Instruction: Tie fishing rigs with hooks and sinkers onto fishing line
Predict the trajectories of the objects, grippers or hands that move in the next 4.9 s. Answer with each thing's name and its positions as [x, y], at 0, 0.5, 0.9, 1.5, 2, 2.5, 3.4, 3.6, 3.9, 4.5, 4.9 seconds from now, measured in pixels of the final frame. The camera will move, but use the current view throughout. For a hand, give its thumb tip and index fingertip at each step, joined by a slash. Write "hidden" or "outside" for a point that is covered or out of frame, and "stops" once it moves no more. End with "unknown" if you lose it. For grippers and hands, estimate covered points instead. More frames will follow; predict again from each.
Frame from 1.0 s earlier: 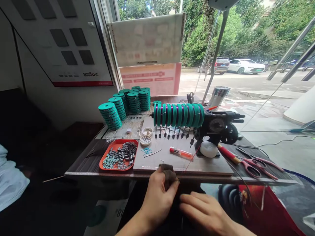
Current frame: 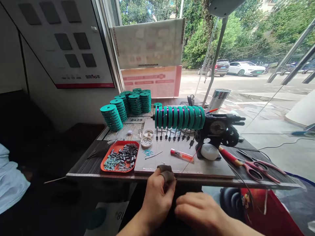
thin red fishing line: [182, 172] [184, 174] [186, 177] [181, 182] [187, 175] [187, 176] [184, 174] [186, 175] [188, 177] [169, 170] [166, 169]
left hand: [178, 181]/[179, 188] [182, 182]/[178, 185] [181, 183]/[181, 191] [178, 183]/[179, 184] [183, 188]/[180, 184] [181, 185]/[182, 190] [180, 185]/[177, 181] [181, 187]/[178, 183] [184, 190]/[180, 188] [171, 184]/[177, 173] [173, 182]/[181, 181]
right hand: [184, 209]/[178, 217] [193, 187]/[191, 187] [192, 200]/[182, 204] [176, 165]/[173, 170] [191, 203]/[180, 199] [188, 211]/[187, 222] [194, 197]/[182, 194] [187, 198]/[178, 198] [182, 194]/[187, 205] [169, 172]/[172, 176] [167, 169]/[166, 170]

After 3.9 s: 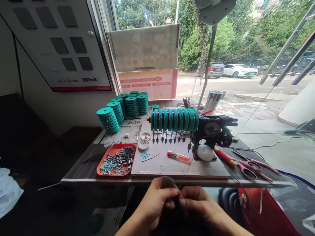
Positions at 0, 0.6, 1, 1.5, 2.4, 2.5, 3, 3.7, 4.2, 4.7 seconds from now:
thin red fishing line: [184, 178] [165, 172] [162, 171] [184, 177] [185, 177] [186, 174] [188, 174] [189, 174] [190, 173] [191, 171]
left hand: [180, 192]/[176, 190] [168, 186]/[173, 175] [170, 184]/[177, 183] [179, 191]/[176, 186] [180, 189]/[181, 195] [181, 188]/[181, 195] [180, 191]/[181, 195] [180, 192]/[181, 192] [186, 196]/[182, 194] unknown
right hand: [179, 196]/[184, 207] [165, 174]/[168, 178] [163, 171]/[162, 172] [186, 202]/[176, 201] [183, 197]/[186, 207] [181, 186]/[183, 196] [188, 189]/[188, 195] [195, 195]/[184, 190] [195, 191]/[185, 189] [194, 192]/[187, 192]

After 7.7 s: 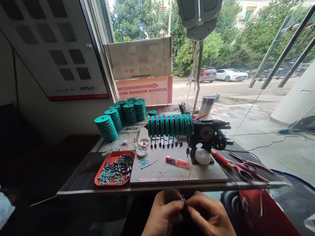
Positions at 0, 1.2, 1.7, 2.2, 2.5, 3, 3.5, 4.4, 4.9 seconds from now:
thin metal needle tool: [149, 164] [149, 164] [155, 170] [163, 179] [171, 188] [172, 187] [170, 188] [139, 186] hidden
thin red fishing line: [188, 182] [185, 179] [164, 160] [157, 159] [162, 175] [164, 174] [164, 174] [160, 179] hidden
left hand: [184, 201]/[181, 199] [185, 188]/[179, 198] [150, 173]/[147, 175] [150, 160]/[148, 162] [161, 185]/[164, 188] [164, 184]/[165, 187] [163, 184]/[166, 187] [150, 183]/[157, 178] unknown
right hand: [187, 202]/[185, 210] [195, 194]/[189, 195] [142, 173]/[141, 174] unknown

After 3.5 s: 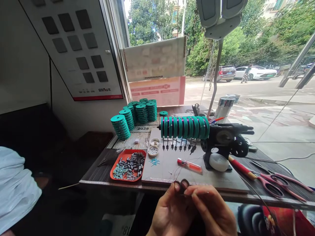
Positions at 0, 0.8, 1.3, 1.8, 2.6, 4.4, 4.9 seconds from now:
pink-handled pliers: [279, 176] [279, 176] [279, 176] [280, 175] [305, 174] hidden [270, 166]
thin metal needle tool: [185, 188] [153, 182] hidden hidden hidden hidden hidden
left hand: [176, 184]/[179, 187] [163, 181]/[170, 177] unknown
right hand: [195, 197]/[193, 197] [185, 181]/[178, 174] [210, 198]/[211, 197] [280, 179]/[280, 179] [288, 179]/[282, 180] unknown

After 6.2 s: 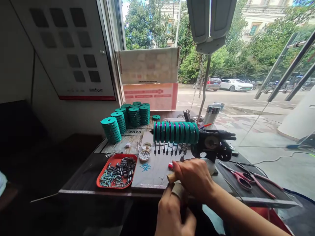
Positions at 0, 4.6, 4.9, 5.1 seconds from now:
red corded heating tool: [178, 175] [224, 176] stops
left hand: [184, 210]/[190, 195] [167, 201]/[168, 208] [169, 201]/[168, 208] unknown

